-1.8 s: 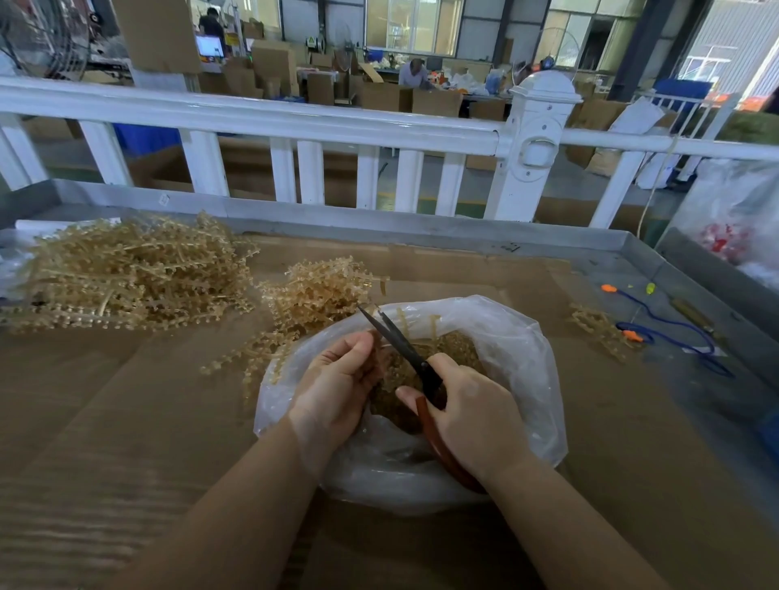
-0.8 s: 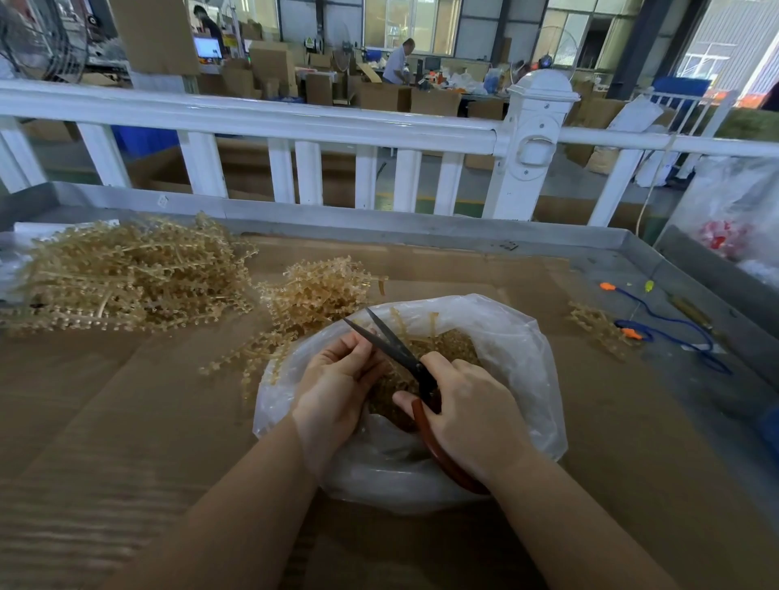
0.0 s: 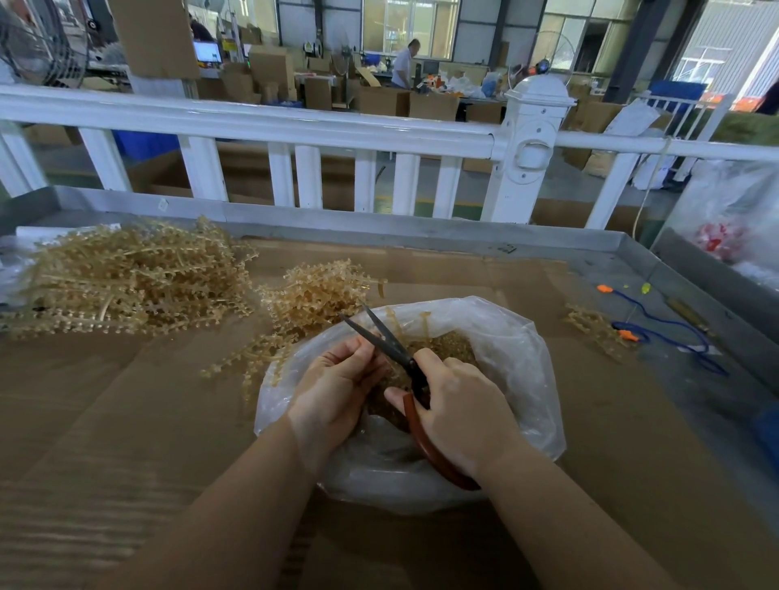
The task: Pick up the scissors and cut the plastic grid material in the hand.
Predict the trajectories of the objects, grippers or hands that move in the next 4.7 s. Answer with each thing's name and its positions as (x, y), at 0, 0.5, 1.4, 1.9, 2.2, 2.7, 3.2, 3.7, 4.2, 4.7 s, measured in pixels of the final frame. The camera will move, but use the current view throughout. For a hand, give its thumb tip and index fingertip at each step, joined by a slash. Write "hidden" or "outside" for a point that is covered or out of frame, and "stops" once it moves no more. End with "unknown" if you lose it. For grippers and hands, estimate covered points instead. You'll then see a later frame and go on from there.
right hand: (386, 386)/(407, 370) (389, 385)/(411, 376) (389, 390)/(411, 377) (392, 385)/(410, 376) (394, 390)/(414, 381) (393, 394)/(420, 392) (389, 390)/(412, 384) stops

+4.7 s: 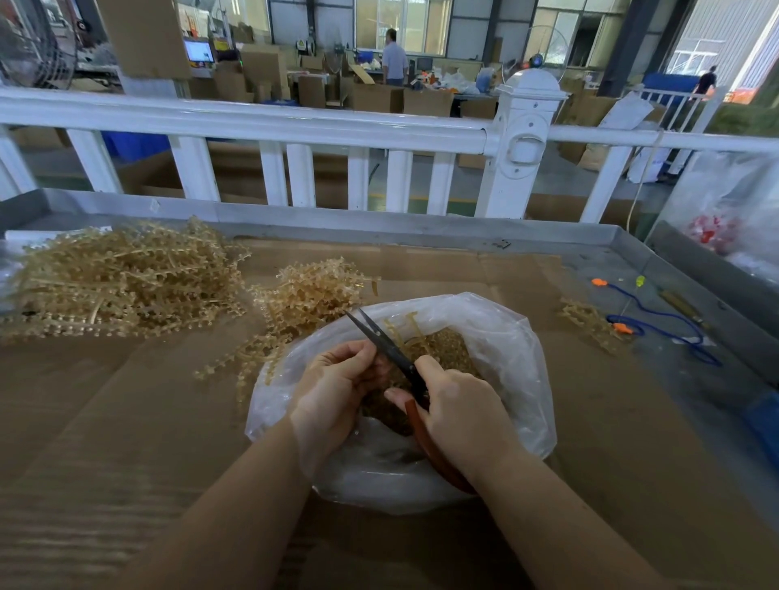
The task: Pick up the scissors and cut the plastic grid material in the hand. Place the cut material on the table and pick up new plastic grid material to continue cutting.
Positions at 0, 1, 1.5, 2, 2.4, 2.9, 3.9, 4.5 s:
scissors with red-brown handles: (415, 381) (442, 352) (430, 360) (428, 364) (428, 364) (426, 364) (432, 359) (436, 361)
three-branch golden plastic grid piece: (243, 359) (243, 359) (260, 335) (222, 368) (225, 386) (205, 412) (155, 425) (155, 425)
golden plastic grid piece: hidden (339, 349) (244, 314) (209, 331) (195, 349) (234, 353) (386, 345) (380, 350)
left hand: (376, 348)/(383, 352) (337, 316)/(365, 319) (224, 291)/(239, 292) (165, 293)/(181, 293) (162, 295)/(182, 302) (210, 340)/(237, 322) (403, 324)/(401, 317) (408, 348)/(387, 321)
right hand: (387, 385)/(411, 383) (416, 352)/(430, 360) (403, 366)/(421, 359) (400, 371)/(419, 361) (399, 372)/(419, 360) (397, 374)/(419, 366) (410, 363)/(422, 359) (417, 365)/(425, 356)

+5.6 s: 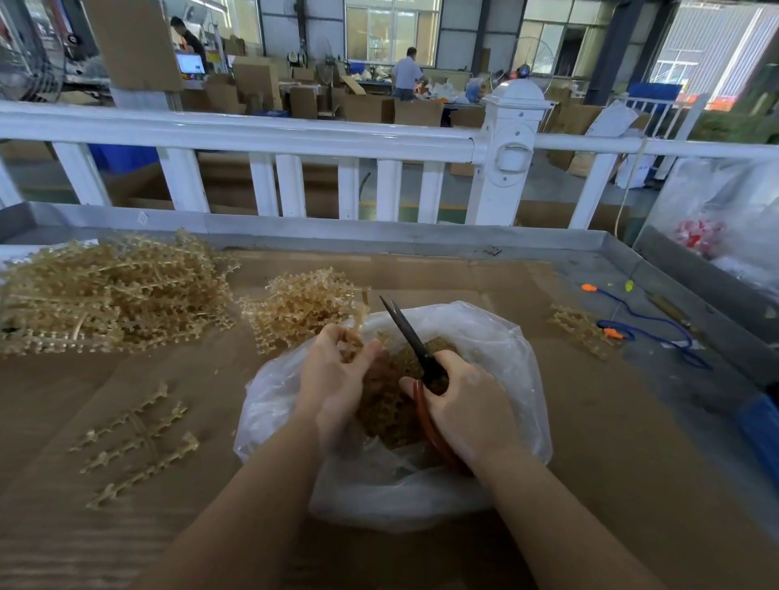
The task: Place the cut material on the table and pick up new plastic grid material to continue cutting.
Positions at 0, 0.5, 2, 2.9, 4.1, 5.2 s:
scissors with red-brown handles: (431, 369) (433, 364) (426, 376) (427, 373) (422, 390) (423, 396)
golden plastic grid piece: (355, 342) (352, 348) (339, 350) (347, 350) (328, 339) (325, 345)
left hand: (380, 334)/(365, 335) (347, 329)/(350, 329) (374, 367)/(368, 341) (370, 364)/(363, 346) (349, 343)/(341, 333) (360, 349)/(352, 336)
right hand: (400, 374)/(416, 364) (403, 374)/(420, 370) (394, 391)/(413, 369) (397, 389)/(414, 367) (391, 407)/(405, 384) (390, 406)/(408, 393)

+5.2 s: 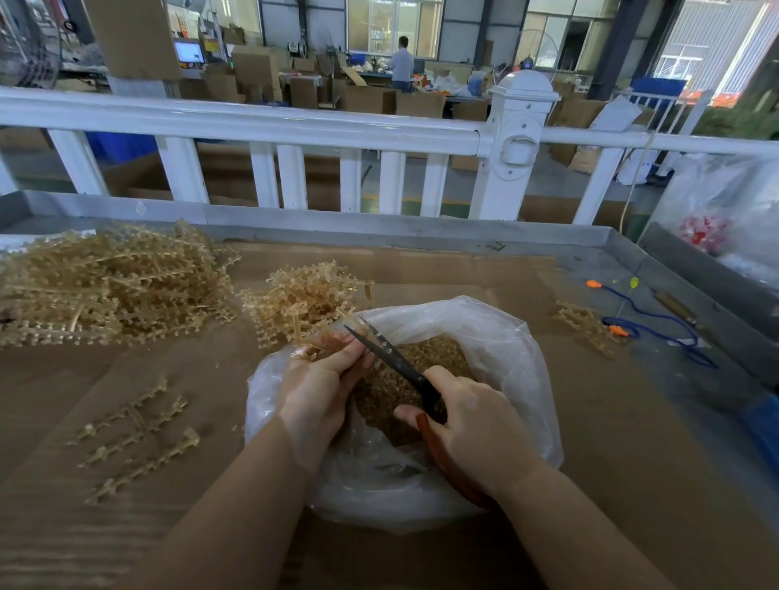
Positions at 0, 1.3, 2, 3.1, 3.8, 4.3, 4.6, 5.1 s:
scissors with red-brown handles: (428, 393) (424, 385) (423, 384) (422, 382) (429, 374) (431, 376) (427, 382) (429, 371)
golden plastic grid piece: (329, 339) (335, 340) (339, 340) (349, 342) (344, 337) (342, 339) (350, 340) (354, 339)
left hand: (364, 344)/(356, 331) (373, 355)/(364, 344) (377, 357)/(366, 344) (391, 368)/(383, 363) (360, 339)/(368, 334) (333, 323)/(359, 319) (323, 319)/(359, 321) (383, 363)/(382, 343)
right hand: (396, 402)/(413, 389) (390, 393)/(415, 386) (390, 393)/(412, 382) (389, 387)/(408, 380) (394, 385)/(419, 387) (398, 384)/(415, 381) (393, 390)/(413, 380) (398, 378)/(420, 368)

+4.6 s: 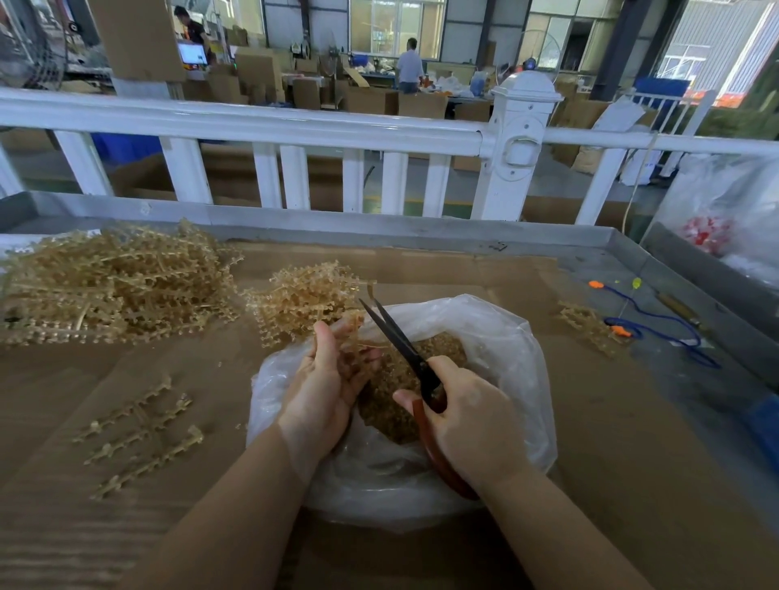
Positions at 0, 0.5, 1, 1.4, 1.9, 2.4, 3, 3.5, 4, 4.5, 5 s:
scissors with red-brown handles: (428, 381) (430, 371) (437, 361) (436, 361) (434, 363) (432, 367) (420, 378) (421, 379) (419, 380) (425, 373) (417, 379)
left hand: (325, 318)/(361, 320) (385, 362)/(384, 343) (374, 335)/(378, 334) (359, 327)/(363, 329) (379, 342)/(367, 327) (373, 342)/(367, 331) (367, 343)/(366, 333) (377, 353)/(373, 345) (379, 351)/(373, 345) (374, 350)/(371, 339) (376, 358)/(373, 346)
right hand: (394, 389)/(415, 379) (400, 377)/(422, 368) (410, 367)/(431, 352) (413, 373)/(433, 350) (410, 374)/(430, 346) (404, 380)/(424, 352) (394, 392)/(411, 355) (389, 388)/(408, 357) (387, 386)/(408, 362) (399, 383)/(415, 361) (391, 390)/(408, 358)

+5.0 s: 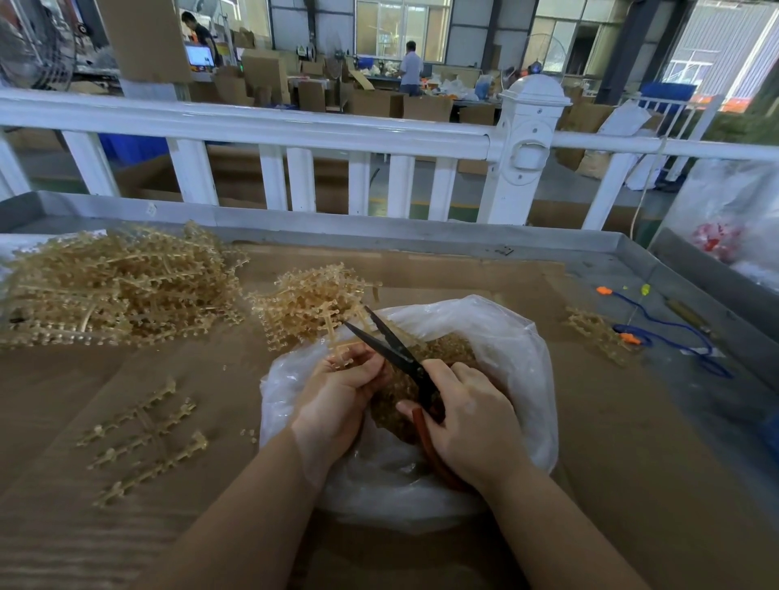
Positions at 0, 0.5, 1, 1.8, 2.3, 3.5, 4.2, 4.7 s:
golden plastic grid piece: (359, 336) (360, 336) (363, 336) (369, 332) (368, 334) (372, 342) (375, 347) (381, 353)
left hand: (383, 363)/(380, 352) (386, 364)/(381, 352) (386, 361)/(392, 345) (368, 346)/(376, 342) (367, 345)/(372, 341) (368, 342)/(369, 333) (372, 354)/(382, 341) (391, 363)/(401, 355)

